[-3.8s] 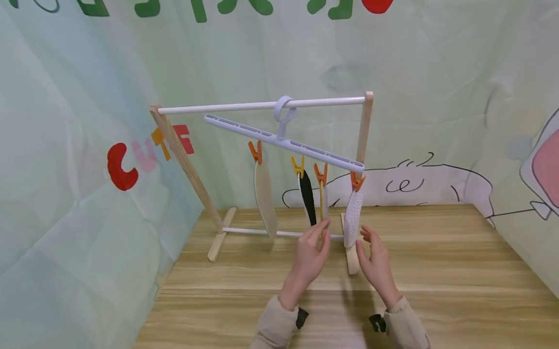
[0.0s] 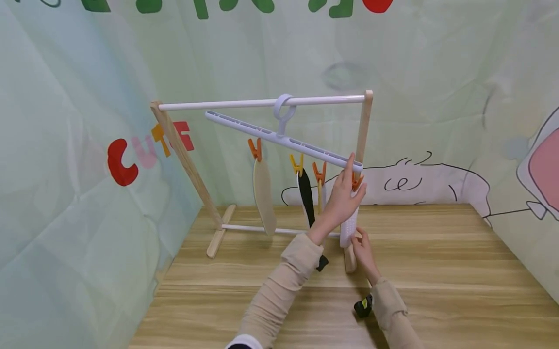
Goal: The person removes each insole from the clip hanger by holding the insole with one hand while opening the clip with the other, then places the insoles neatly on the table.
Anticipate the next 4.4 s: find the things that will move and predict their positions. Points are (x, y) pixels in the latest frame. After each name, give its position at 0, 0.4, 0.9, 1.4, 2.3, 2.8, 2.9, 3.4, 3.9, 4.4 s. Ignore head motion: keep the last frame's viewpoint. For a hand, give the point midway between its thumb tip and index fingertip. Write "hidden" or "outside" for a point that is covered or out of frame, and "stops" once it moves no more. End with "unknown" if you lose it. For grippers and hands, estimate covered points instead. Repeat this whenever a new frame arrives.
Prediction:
white textured insole: hidden (348, 225) (347, 226) (345, 227) (346, 228) (349, 230) (349, 231) (350, 234) stops

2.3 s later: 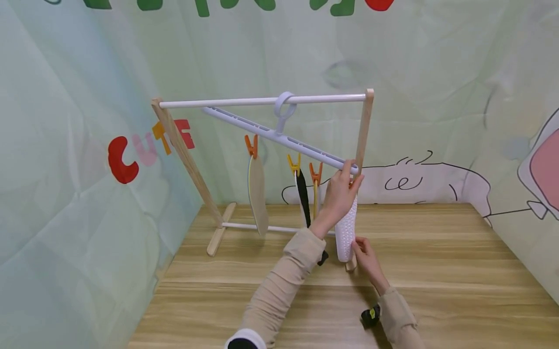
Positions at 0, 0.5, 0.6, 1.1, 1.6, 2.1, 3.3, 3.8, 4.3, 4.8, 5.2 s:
white textured insole: (346, 227) (349, 229) (349, 230) (350, 233) (351, 235) (351, 236) (368, 237) (372, 235) (381, 231) (384, 231) (381, 239)
right hand: (341, 240) (346, 242) (346, 243) (350, 250) (351, 253) (350, 256) (371, 256) (375, 254) (383, 254) (386, 253) (387, 251)

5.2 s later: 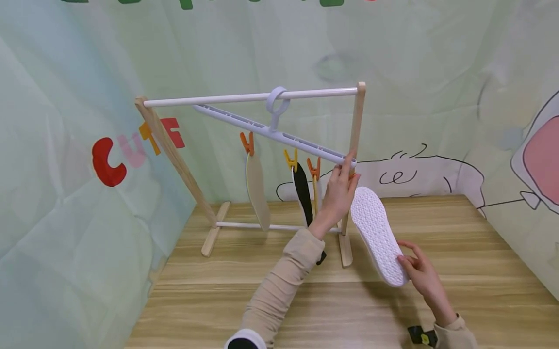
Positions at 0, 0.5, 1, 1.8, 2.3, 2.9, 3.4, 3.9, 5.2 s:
white textured insole: (377, 236) (379, 239) (384, 242) (384, 252) (383, 254) (382, 255) (382, 255) (384, 258) (385, 266)
left hand: (346, 163) (345, 163) (344, 163) (344, 165) (340, 170) (341, 175) (338, 181) (332, 184) (321, 181)
right hand: (383, 247) (385, 250) (389, 250) (386, 256) (383, 254) (384, 256) (384, 256) (385, 260) (389, 272)

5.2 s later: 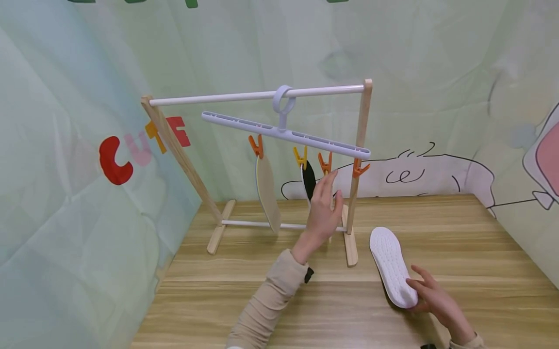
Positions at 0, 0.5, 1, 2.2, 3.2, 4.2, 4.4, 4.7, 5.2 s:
left hand: (327, 180) (320, 177) (307, 172) (270, 166) (254, 165) (245, 155) stops
right hand: (396, 272) (396, 275) (399, 278) (397, 278) (374, 259) (347, 237) (342, 235) (335, 231) (320, 227)

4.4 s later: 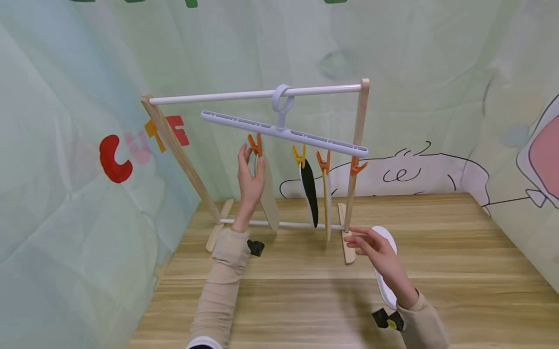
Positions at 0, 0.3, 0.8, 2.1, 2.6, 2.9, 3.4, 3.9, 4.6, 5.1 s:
beige insole: (269, 197) (269, 197) (269, 197) (269, 197) (269, 197) (269, 197) (269, 197) (275, 216) (273, 216) (271, 218)
left hand: (244, 151) (245, 149) (244, 149) (251, 153) (250, 156) (249, 158) (246, 158) (245, 158) (248, 154) (257, 151)
right hand: (340, 232) (333, 229) (318, 225) (302, 227) (297, 232) (294, 234) (293, 236) (293, 234) (289, 242) (289, 243)

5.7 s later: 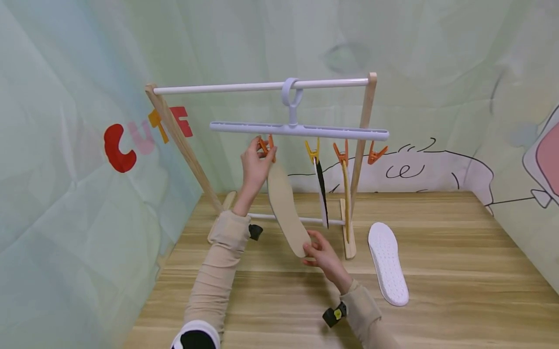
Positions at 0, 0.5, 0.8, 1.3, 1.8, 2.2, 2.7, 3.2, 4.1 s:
beige insole: (286, 208) (286, 208) (287, 208) (288, 208) (291, 211) (294, 209) (299, 204) (310, 203) (331, 209)
right hand: (293, 237) (295, 237) (298, 237) (299, 239) (304, 241) (309, 238) (318, 234) (331, 233) (360, 234)

